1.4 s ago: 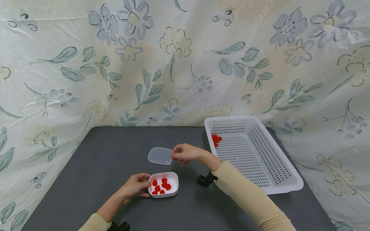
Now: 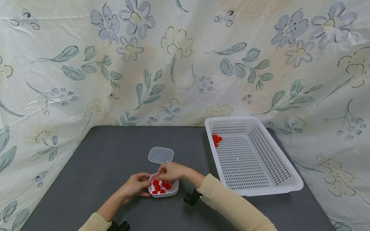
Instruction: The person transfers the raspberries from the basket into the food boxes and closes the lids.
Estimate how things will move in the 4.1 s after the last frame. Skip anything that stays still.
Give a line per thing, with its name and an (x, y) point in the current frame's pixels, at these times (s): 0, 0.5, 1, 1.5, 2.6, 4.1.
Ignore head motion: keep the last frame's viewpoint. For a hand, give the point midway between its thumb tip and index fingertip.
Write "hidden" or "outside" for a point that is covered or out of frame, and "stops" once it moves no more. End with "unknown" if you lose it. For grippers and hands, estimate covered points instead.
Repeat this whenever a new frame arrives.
right hand: (159, 179) (162, 164) (178, 140) (200, 126) (221, 139) (218, 146)

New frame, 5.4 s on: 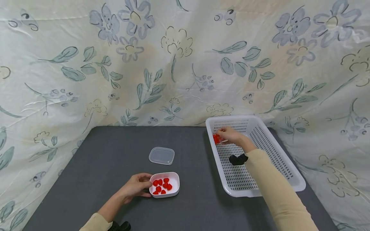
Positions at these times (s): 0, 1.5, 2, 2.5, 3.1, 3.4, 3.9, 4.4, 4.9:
red raspberry: (217, 135) (179, 152) (168, 166) (161, 178) (162, 184) (163, 188) stops
right hand: (218, 134) (178, 150) (167, 165) (160, 177) (161, 182) (161, 178) (167, 153) (190, 133) (209, 128)

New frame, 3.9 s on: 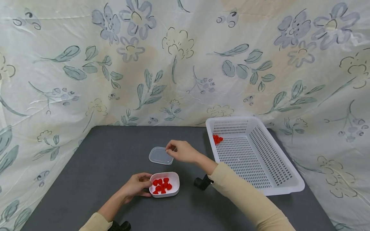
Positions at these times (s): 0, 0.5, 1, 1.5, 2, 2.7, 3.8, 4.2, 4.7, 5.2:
right hand: (167, 152) (190, 133) (209, 128) (220, 134) (222, 145) (221, 144) (219, 143) (218, 142) (216, 141) (217, 137)

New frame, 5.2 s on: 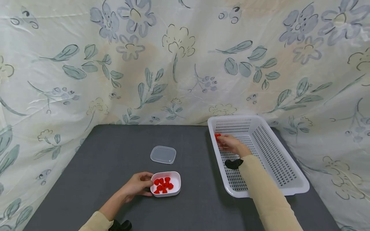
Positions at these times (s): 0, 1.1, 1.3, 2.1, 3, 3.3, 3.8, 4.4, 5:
red raspberry: (219, 141) (204, 139) (194, 144) (166, 173) (157, 195) stops
right hand: (219, 138) (204, 138) (194, 144) (166, 174) (160, 188) (162, 176) (176, 152) (203, 129) (222, 132)

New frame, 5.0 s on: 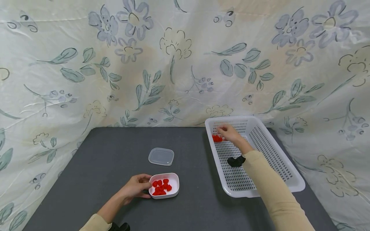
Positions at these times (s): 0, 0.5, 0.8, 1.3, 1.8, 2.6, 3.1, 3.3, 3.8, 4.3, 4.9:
red raspberry: (220, 139) (220, 139) (220, 139) (220, 141) (219, 143) (217, 146) (217, 146) (217, 145) (218, 139) (215, 131) (193, 136)
right hand: (219, 130) (223, 135) (223, 136) (223, 140) (223, 141) (219, 146) (216, 145) (216, 144) (219, 138) (215, 129) (193, 136)

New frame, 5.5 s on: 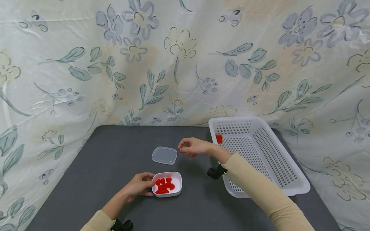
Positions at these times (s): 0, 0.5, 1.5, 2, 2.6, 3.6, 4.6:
red raspberry: (181, 150) (172, 167) (171, 176) (177, 189) stops
right hand: (181, 150) (172, 169) (171, 176) (178, 152) (204, 126) (224, 133) (223, 140)

